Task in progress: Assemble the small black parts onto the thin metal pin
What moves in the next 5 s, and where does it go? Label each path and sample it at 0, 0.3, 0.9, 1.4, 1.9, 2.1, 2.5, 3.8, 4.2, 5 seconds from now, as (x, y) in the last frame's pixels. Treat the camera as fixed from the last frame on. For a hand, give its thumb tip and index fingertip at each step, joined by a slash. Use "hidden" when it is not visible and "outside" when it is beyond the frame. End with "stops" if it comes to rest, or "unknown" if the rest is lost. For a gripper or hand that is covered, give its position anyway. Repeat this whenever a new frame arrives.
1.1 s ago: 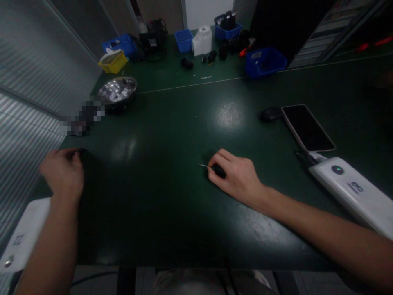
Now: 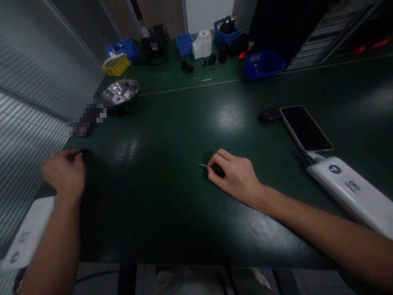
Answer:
small black plastic part: (79, 155) (111, 159) (189, 170) (187, 169) (187, 172) (186, 172) (192, 171) (154, 152) (92, 149) (89, 150)

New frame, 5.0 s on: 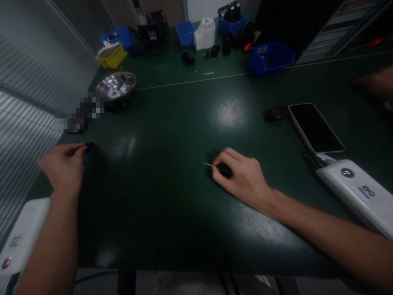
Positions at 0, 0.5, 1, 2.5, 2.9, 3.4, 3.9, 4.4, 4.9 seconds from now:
black-handled tool with thin metal pin: (222, 169) (222, 169) (222, 169) (222, 171) (221, 172) (221, 173) (218, 176) (221, 172) (221, 170)
small black plastic part: (83, 148) (84, 149) (84, 148) (189, 167) (189, 168) (189, 169) (190, 174) (193, 174) (193, 173)
left hand: (86, 147)/(84, 144) (89, 148)/(84, 145) (89, 148)/(83, 144) (192, 171)/(195, 168) (193, 171)/(200, 164) (193, 171)/(200, 166) (196, 176)/(204, 170) (196, 177)/(207, 164) (196, 177)/(207, 162)
right hand: (216, 167)/(216, 168) (216, 167)/(216, 167) (215, 167)/(216, 168) (215, 169)/(215, 169) (213, 170)/(214, 170) (213, 172)/(212, 171) (211, 176)/(210, 174) (213, 171)/(212, 170) (215, 168)/(216, 167)

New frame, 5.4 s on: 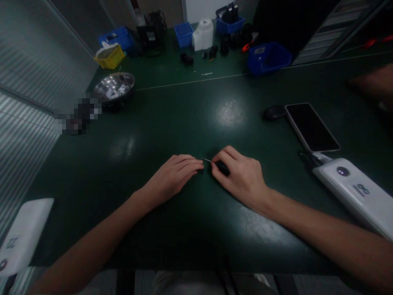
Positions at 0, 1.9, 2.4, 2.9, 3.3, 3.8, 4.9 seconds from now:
small black plastic part: (196, 170) (80, 150) (82, 149) (81, 149) (80, 149) (82, 150) (188, 173)
left hand: (194, 174)/(203, 167) (80, 148)/(79, 143) (82, 150)/(80, 144) unknown

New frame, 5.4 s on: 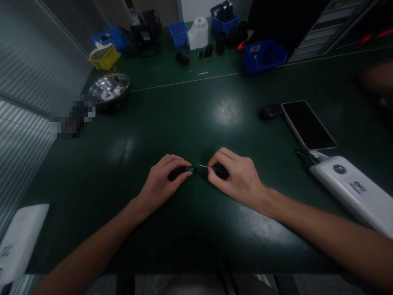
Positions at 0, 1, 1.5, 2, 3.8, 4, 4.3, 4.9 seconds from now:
black-handled tool with thin metal pin: (218, 170) (214, 176) (212, 180) (215, 174) (217, 169) stops
small black plastic part: (183, 170) (185, 177) (190, 180) (187, 172) (76, 157) stops
left hand: (189, 175)/(191, 167) (190, 178)/(198, 171) (190, 181)/(200, 175) (188, 178)/(201, 164) (78, 156)/(76, 153) (78, 156)/(76, 153) (77, 157)/(76, 154) (81, 156)/(75, 156)
right hand: (209, 168)/(211, 169) (208, 176)/(206, 174) (204, 182)/(202, 178) (207, 171)/(208, 170) (211, 167)/(211, 167) stops

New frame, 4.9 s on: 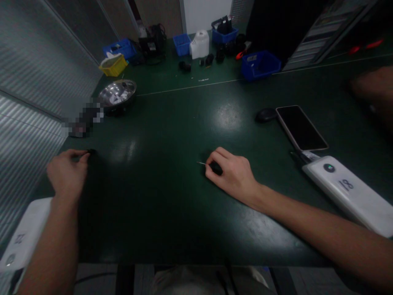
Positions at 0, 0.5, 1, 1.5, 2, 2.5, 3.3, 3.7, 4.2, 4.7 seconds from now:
small black plastic part: (85, 154) (187, 167) (186, 164) (186, 165) (186, 167) (187, 170) (188, 171) (189, 166) (189, 167) (191, 164)
left hand: (90, 154)/(84, 153) (193, 169)/(195, 169) (191, 168)/(196, 158) (191, 168)/(197, 161) (191, 168)/(198, 162) (193, 172)/(200, 167) (193, 173)/(201, 165) (189, 173)/(202, 162) (189, 172)/(199, 167) (186, 169)/(198, 164)

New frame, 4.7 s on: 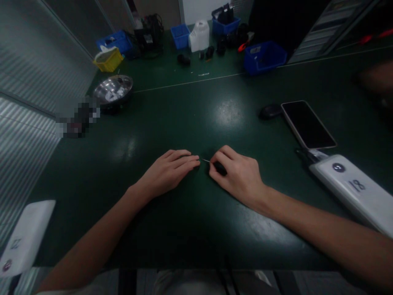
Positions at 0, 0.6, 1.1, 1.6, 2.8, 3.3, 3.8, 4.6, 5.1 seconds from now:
small black plastic part: (192, 164) (105, 148) (73, 157) (71, 157) (72, 158) (72, 157) (109, 160) (186, 166) (185, 168)
left hand: (187, 170)/(200, 164) (111, 149)/(109, 145) (80, 157)/(77, 151) (75, 156)/(72, 152) stops

